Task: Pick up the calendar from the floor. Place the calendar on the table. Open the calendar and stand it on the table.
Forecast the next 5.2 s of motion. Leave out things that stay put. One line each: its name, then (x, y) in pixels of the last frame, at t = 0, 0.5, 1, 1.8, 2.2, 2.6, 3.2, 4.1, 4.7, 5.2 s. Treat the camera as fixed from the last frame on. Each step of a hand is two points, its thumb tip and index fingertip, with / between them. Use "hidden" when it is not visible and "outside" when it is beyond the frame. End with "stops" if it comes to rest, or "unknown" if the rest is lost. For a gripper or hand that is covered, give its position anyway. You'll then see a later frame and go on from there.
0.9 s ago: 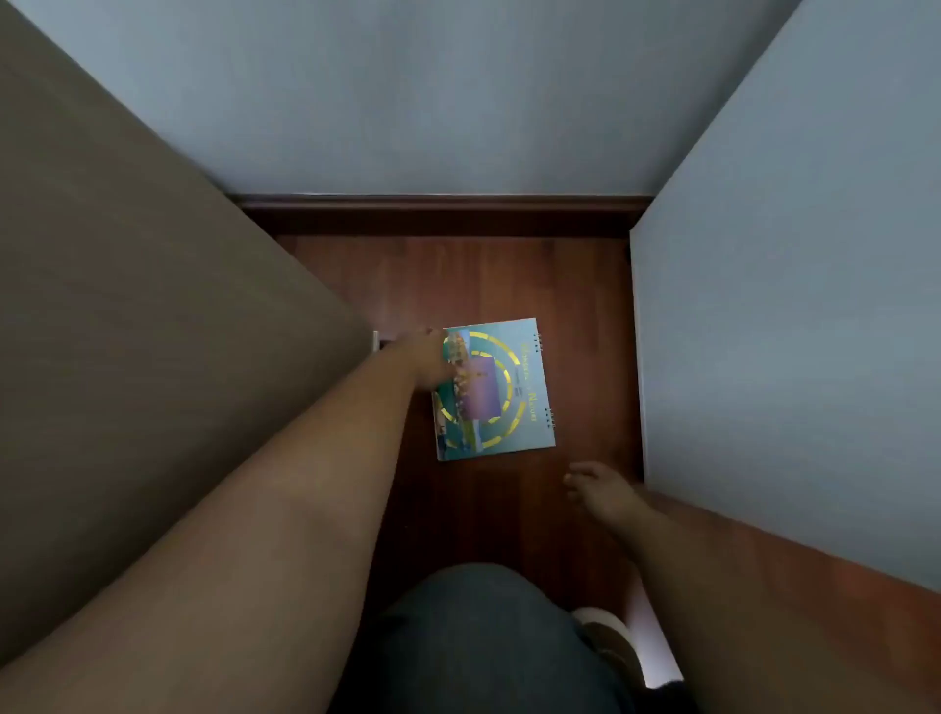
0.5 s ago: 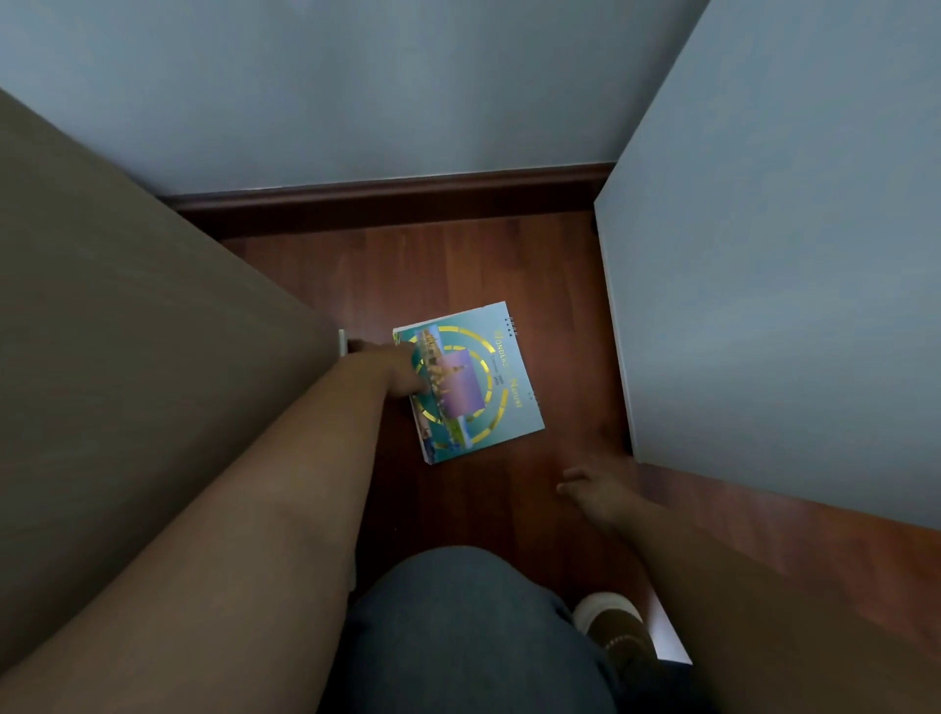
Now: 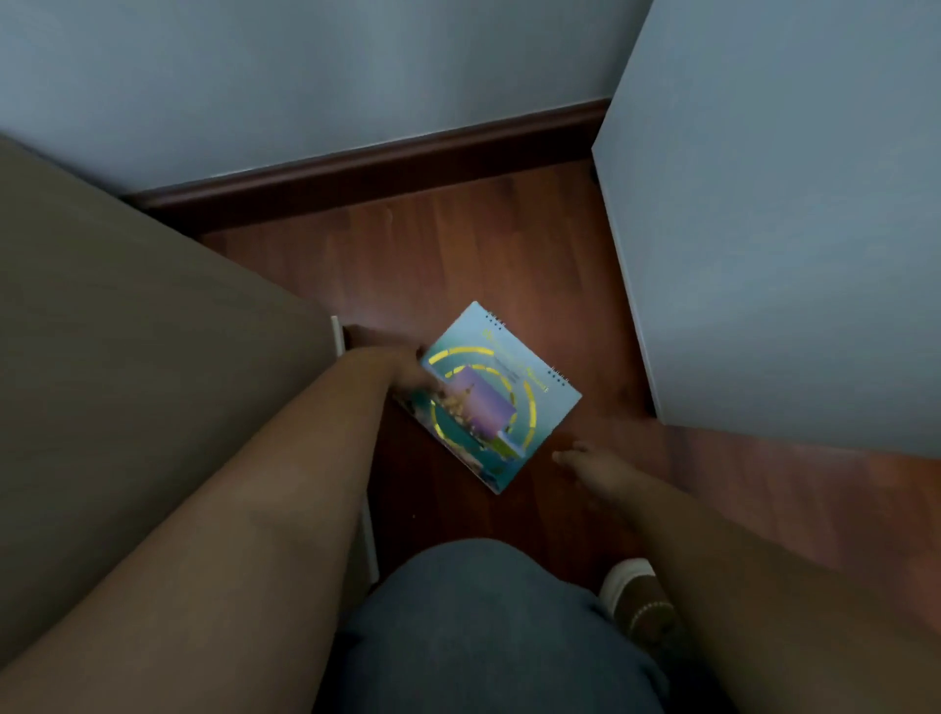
spiral-bound desk calendar: (487, 396) (500, 435) (492, 400) hidden hidden hidden hidden hidden hidden hidden
left hand: (450, 399)/(440, 368) (464, 391)/(445, 394) (413, 371)/(404, 390) unknown
right hand: (551, 453)/(568, 445) (555, 432)/(549, 431) (570, 376)/(560, 368) unknown

